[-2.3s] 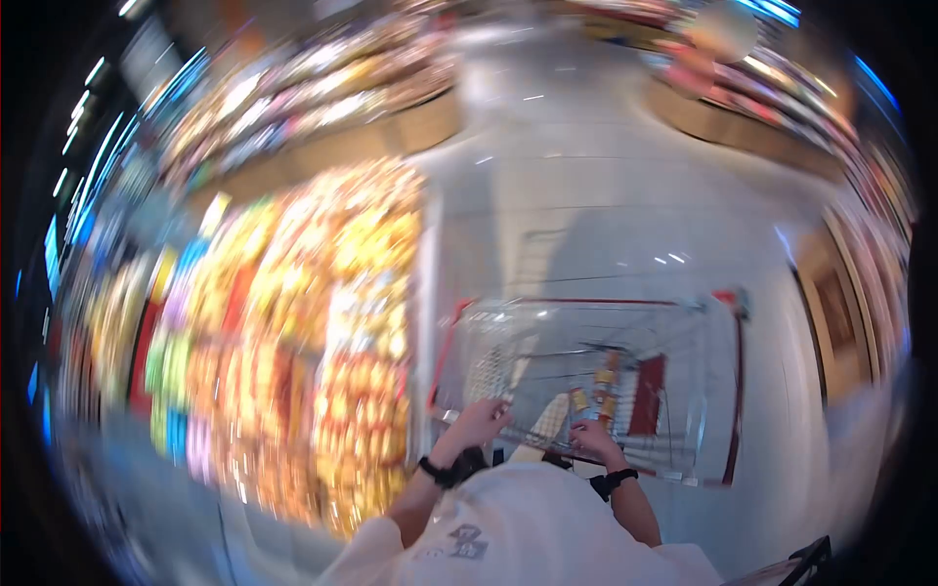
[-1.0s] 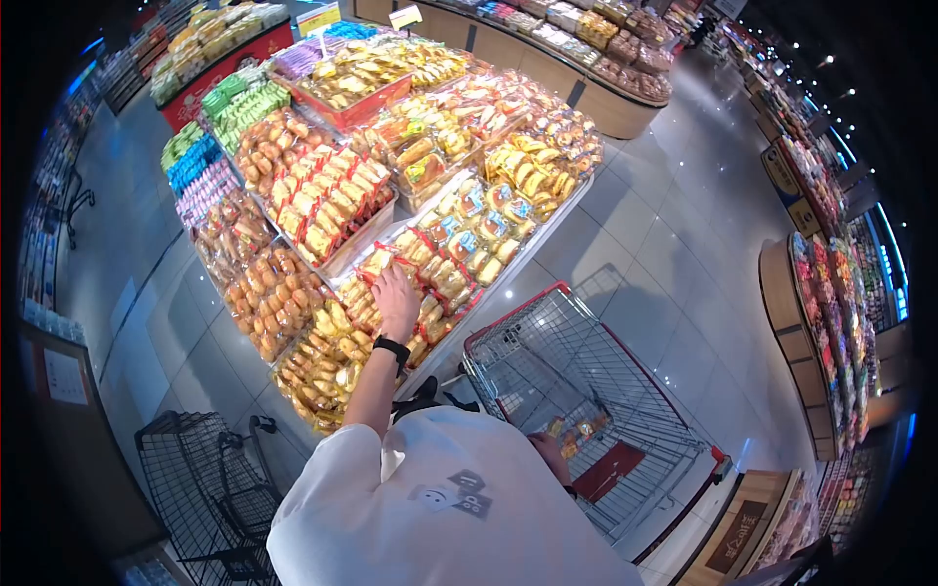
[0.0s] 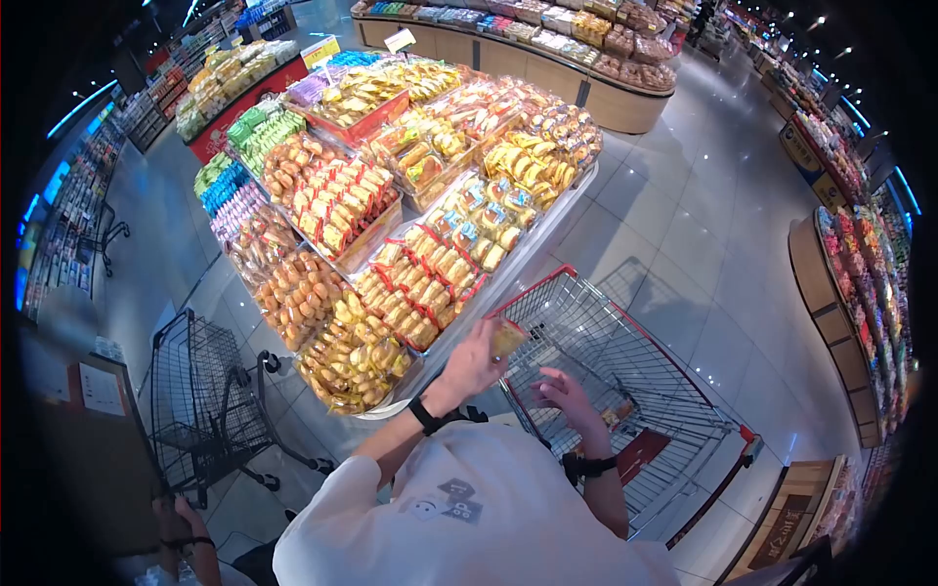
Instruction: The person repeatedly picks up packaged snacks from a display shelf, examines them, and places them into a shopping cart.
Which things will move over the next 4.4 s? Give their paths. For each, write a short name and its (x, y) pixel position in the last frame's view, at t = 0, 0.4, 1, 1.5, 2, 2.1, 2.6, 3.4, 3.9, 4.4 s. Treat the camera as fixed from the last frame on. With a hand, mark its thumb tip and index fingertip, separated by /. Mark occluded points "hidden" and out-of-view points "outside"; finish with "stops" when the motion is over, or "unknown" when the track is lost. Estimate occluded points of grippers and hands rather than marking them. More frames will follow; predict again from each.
small yellow cake in red-edged clear wrapper: (506, 340) (527, 387) (503, 392) (512, 399) (539, 405) (547, 399) (585, 425) (579, 418) stops
left hand: (504, 359)/(498, 323) (534, 409)/(521, 376) (494, 423)/(496, 402) (502, 432)/(511, 406) (526, 436)/(536, 413) (523, 431)/(531, 411) (509, 434)/(507, 419) (505, 431)/(503, 419) (493, 408)/(491, 404) (421, 331)/(409, 322)
right hand: (545, 386)/(541, 374) (542, 394)/(537, 389) (519, 403)/(512, 393) (522, 426)/(515, 414) (548, 431)/(544, 419) (557, 424)/(553, 413) (590, 431)/(586, 430) (623, 461)/(612, 468) (621, 466)/(617, 470) (626, 457)/(623, 462)

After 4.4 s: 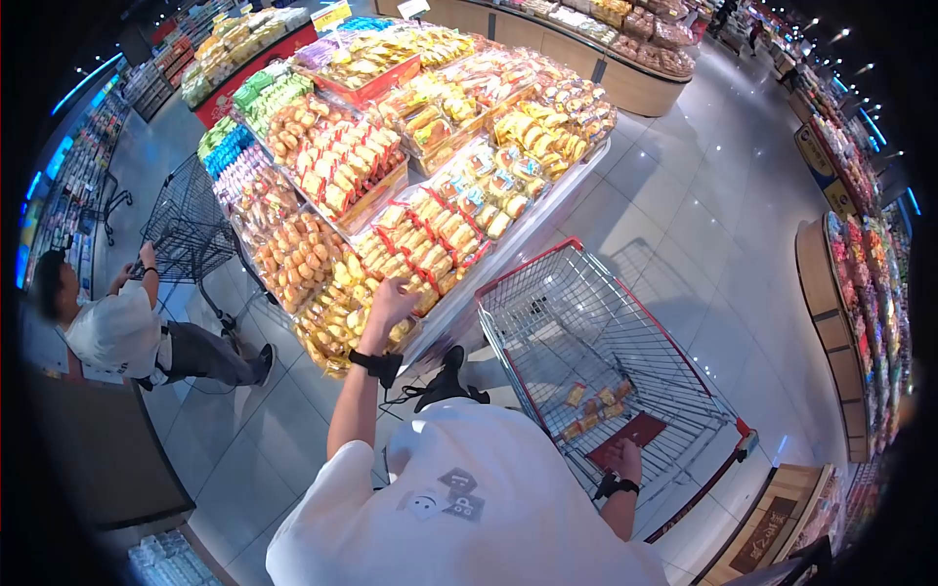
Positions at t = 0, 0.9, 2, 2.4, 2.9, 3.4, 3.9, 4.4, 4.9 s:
small yellow cake in red-edged clear wrapper: hidden hidden (518, 341) (531, 342) (547, 363) (573, 437) stops
left hand: (421, 295)/(409, 285) (395, 234)/(370, 208) (491, 334)/(531, 294) (522, 347)/(535, 311) (534, 366)/(553, 332) (498, 355)/(513, 329) (483, 350)/(495, 327) (409, 279)/(402, 270) (424, 293)/(412, 280)
right hand: (622, 439)/(618, 445) (591, 433)/(586, 438) (542, 330)/(534, 304) (540, 342)/(539, 331) (562, 370)/(562, 355) (579, 434)/(576, 436) (589, 435)/(583, 436) (569, 433)/(566, 437) (563, 430)/(562, 430)

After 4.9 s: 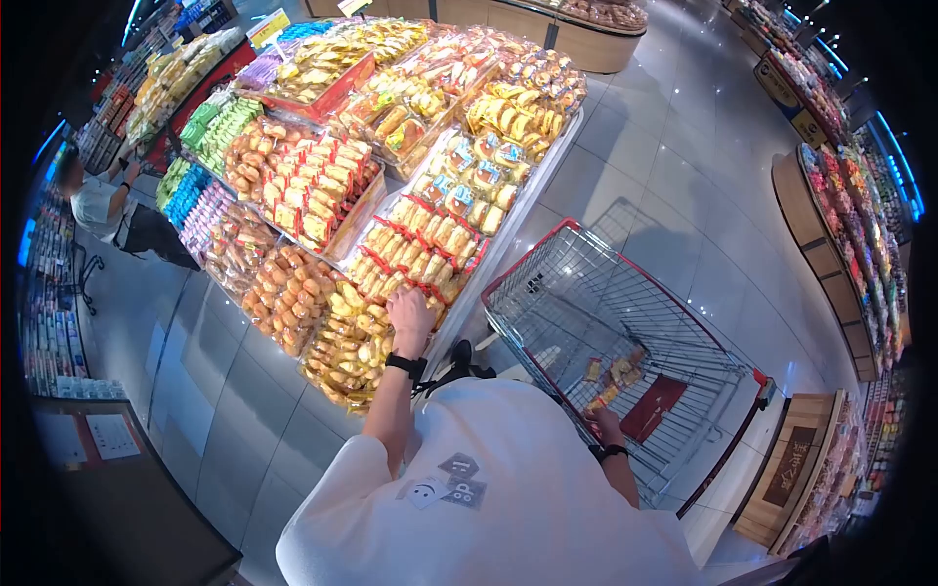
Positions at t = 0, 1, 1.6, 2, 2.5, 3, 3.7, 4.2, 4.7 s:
small yellow cake in red-edged clear wrapper: (429, 309) (431, 296) (453, 320) (505, 360) (511, 361) (513, 368) (522, 363) (567, 333) (594, 399)
left hand: (432, 310)/(416, 299) (434, 307)/(421, 311) (457, 334)/(453, 331) (505, 371)/(501, 349) (508, 361)/(501, 337) (511, 372)/(503, 347) (518, 363)/(512, 343) (491, 354)/(475, 334) (422, 326)/(412, 320)
right hand: (592, 411)/(591, 411) (599, 395)/(595, 398) (565, 351)/(565, 339) (531, 359)/(522, 334) (522, 376)/(514, 362) (516, 381)/(508, 369) (525, 376)/(517, 364) (565, 344)/(562, 341) (590, 401)/(590, 402)

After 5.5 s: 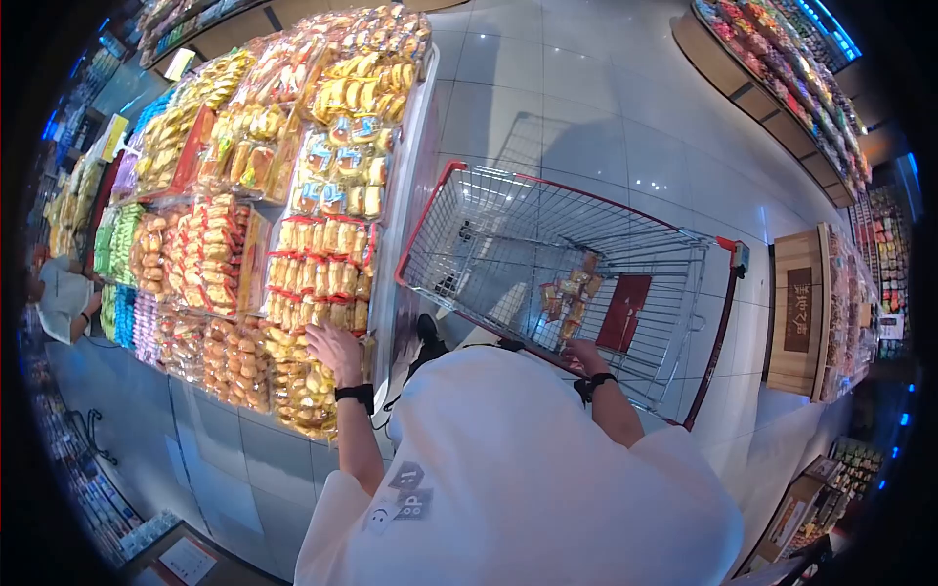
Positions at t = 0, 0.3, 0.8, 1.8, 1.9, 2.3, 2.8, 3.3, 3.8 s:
small yellow cake in red-edged clear wrapper: hidden hidden (310, 327) (448, 324) (450, 321) (512, 268) (571, 328) (570, 348) hidden
left hand: (336, 332)/(324, 328) (342, 330)/(326, 330) (322, 328)/(311, 332) (429, 310)/(438, 304) (423, 309)/(439, 310) (400, 314)/(410, 314) (326, 327)/(310, 320) stops
right hand: (566, 341)/(564, 346) (565, 339)/(564, 344) (561, 337)/(560, 341) (463, 332)/(460, 325) (467, 335)/(465, 327) (524, 279)/(516, 271) (575, 313)/(570, 316) (587, 333)/(581, 338) (575, 343)/(571, 346)

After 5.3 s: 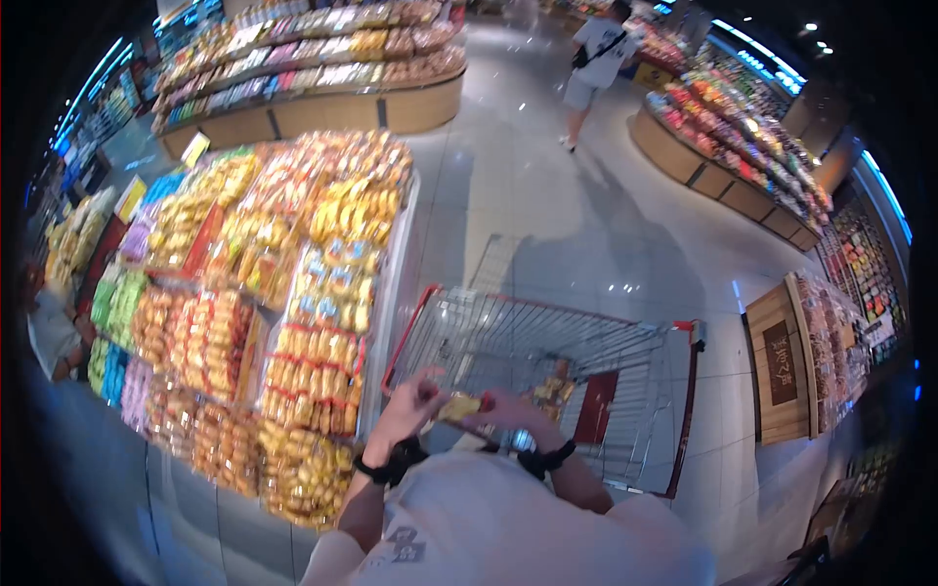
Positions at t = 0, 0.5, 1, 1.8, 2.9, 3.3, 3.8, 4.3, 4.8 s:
small yellow cake in red-edged clear wrapper: (462, 409) (455, 406) (458, 398) (552, 428) hidden hidden hidden hidden hidden
small yellow cake in red-edged clear wrapper: hidden hidden hidden hidden hidden hidden hidden (310, 408) (341, 389)
left hand: (447, 400)/(443, 378) (436, 384)/(435, 373) (441, 388)/(443, 385) (410, 399)/(415, 393) (333, 421)/(329, 422) (325, 418)/(309, 414) (342, 393)/(329, 393) (335, 397)/(324, 397) (328, 391)/(328, 395)
right hand: (466, 422)/(467, 409) (472, 407)/(467, 400) (473, 405)/(467, 394) (554, 429)/(554, 438) (536, 436)/(535, 440) (533, 436)/(533, 439) (535, 436)/(534, 440) (535, 433)/(532, 436) (514, 398)/(514, 399)

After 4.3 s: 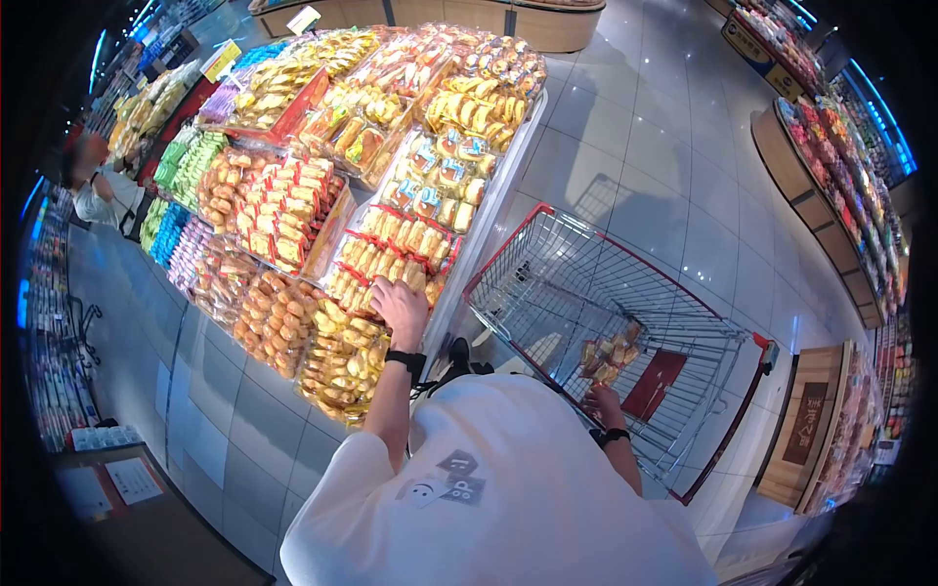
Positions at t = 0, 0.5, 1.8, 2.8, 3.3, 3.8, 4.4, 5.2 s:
small yellow cake in red-edged clear wrapper: (384, 299) (434, 288) (621, 340) (656, 366) (656, 366) hidden hidden hidden
left hand: (415, 294)/(402, 290) (420, 288)/(417, 291) (569, 335)/(567, 321) (557, 380)/(555, 372) (553, 370)/(550, 358) (462, 347)/(455, 339) (417, 297)/(395, 284) (408, 279)/(401, 275)
right hand: (594, 388)/(590, 390) (593, 348)/(591, 348) (617, 360)/(614, 346) (650, 385)/(645, 389) (622, 406)/(618, 408) (615, 408)/(612, 411) (597, 381)/(595, 386) (600, 387)/(595, 391)

